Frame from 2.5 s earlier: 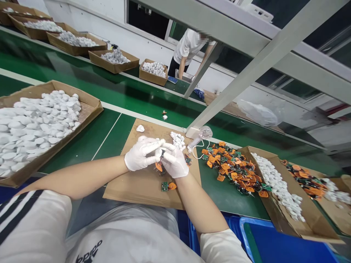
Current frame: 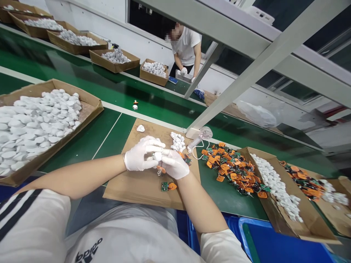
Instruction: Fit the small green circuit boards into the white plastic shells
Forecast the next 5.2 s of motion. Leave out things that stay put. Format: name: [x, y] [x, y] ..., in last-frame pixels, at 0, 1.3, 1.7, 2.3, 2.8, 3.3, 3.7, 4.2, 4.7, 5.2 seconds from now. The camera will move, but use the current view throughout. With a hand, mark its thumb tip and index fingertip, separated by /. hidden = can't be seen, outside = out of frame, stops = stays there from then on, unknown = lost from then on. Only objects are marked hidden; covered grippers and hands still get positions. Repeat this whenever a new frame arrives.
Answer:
white plastic shell: [158, 156] [160, 160] [157, 161] [158, 156] [154, 136] [151, 117] [149, 101] stops
green circuit board with orange tab: [161, 166] [163, 169] [161, 169] [161, 165] [168, 137] [155, 105] stops
small white plastic cap: [158, 140] [158, 140] [158, 140] [158, 140] [158, 140] [158, 140] [159, 139] [168, 142] hidden hidden
left hand: [158, 161]/[163, 154] [162, 165]/[166, 154] [162, 166]/[164, 160] [161, 161]/[161, 146] [153, 131]/[155, 126] [150, 103]/[146, 100] [157, 139]/[160, 136] [164, 140]/[165, 138] [159, 139]/[162, 140] [164, 156]/[162, 154]
right hand: [161, 158]/[156, 157] [163, 160]/[158, 151] [163, 159]/[156, 153] [165, 157]/[160, 153] [179, 137]/[181, 134] [184, 144]/[181, 142] [176, 139]/[174, 135] unknown

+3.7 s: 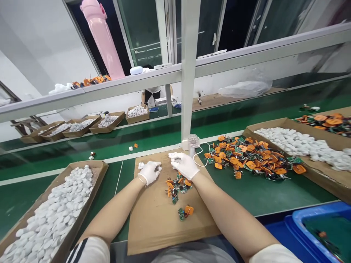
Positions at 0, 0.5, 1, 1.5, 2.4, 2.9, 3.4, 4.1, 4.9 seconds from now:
green circuit board with orange tab: hidden hidden [170, 182] [169, 183] [165, 168] [163, 170] stops
left hand: [159, 169]/[161, 165] [162, 168]/[162, 165] [158, 168]/[161, 168] [171, 182]/[168, 181] [163, 174]/[161, 173] [163, 171]/[162, 165] [159, 168]/[159, 162] [162, 173]/[162, 167] [164, 171]/[162, 165]

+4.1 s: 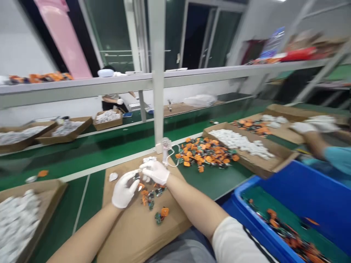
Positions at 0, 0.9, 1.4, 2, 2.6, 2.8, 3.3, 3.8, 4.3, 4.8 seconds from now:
white plastic shell: [144, 174] [142, 175] [141, 177] [140, 177] [137, 178] [138, 177] [112, 156] [114, 169] [119, 173] [120, 178]
green circuit board with orange tab: [138, 179] [136, 178] [140, 183] [142, 186] [137, 184] [137, 184] [105, 169] [108, 185] [117, 182] [125, 175]
left hand: [138, 179]/[138, 174] [139, 177]/[137, 171] [141, 181]/[138, 176] [142, 181]/[138, 174] [140, 181]/[137, 175] [142, 181]/[138, 175] [119, 165]/[106, 151] [121, 176]/[116, 162] [123, 175]/[120, 168] [120, 171]/[122, 164]
right hand: [141, 169]/[138, 170] [139, 174]/[142, 176] unknown

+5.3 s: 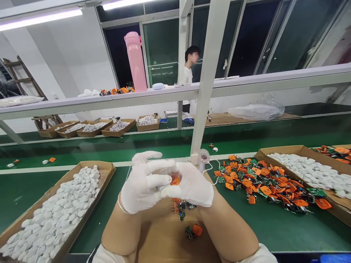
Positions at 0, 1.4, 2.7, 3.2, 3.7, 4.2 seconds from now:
white plastic shell: [167, 180] [169, 188] [167, 174] [166, 180] [159, 185] [161, 170]
green circuit board with orange tab: [175, 180] [176, 183] [174, 187] [162, 180] [164, 188] [166, 183]
left hand: [175, 189]/[168, 182] [179, 194]/[179, 172] [170, 183]/[166, 159] [170, 186]/[167, 165] [159, 198]/[159, 171] [164, 177]/[164, 159]
right hand: [157, 194]/[156, 186] [175, 189]/[174, 183] [173, 168]/[171, 176] [162, 183]/[165, 183] [161, 193]/[161, 185] [166, 171]/[161, 171]

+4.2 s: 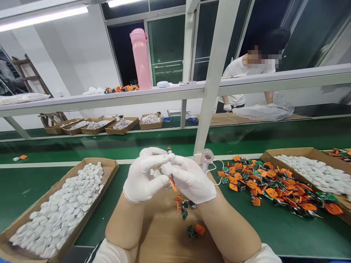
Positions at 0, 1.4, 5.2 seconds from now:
green circuit board with orange tab: [172, 181] [176, 187] [156, 162]
left hand: [169, 175]/[169, 157] [168, 174]/[171, 171] [161, 163]/[160, 162]
right hand: [172, 170]/[167, 170] [166, 177]/[164, 176] [201, 183]/[195, 175]

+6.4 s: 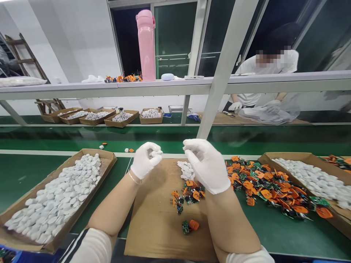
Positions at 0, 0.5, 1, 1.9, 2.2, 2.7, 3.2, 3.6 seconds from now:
white plastic shell: [185, 148] [185, 153] [175, 154] [231, 148] [222, 151] [213, 150] [189, 156] [189, 158]
green circuit board with orange tab: hidden hidden hidden [192, 184] [191, 183] [182, 157] [178, 159] [171, 162]
left hand: [162, 155]/[159, 151] [163, 156]/[161, 153] [171, 157]/[168, 150] [193, 187]/[189, 183] [189, 185]/[189, 181] [181, 154]/[178, 153] [164, 150]/[167, 152] [176, 166]/[174, 150]
right hand: [186, 150]/[184, 146] [185, 155]/[188, 150] [180, 162]/[178, 145] [243, 145]/[242, 139] [242, 146]/[247, 147] [227, 148]/[221, 142] [185, 156]/[179, 152] [185, 158]/[181, 151]

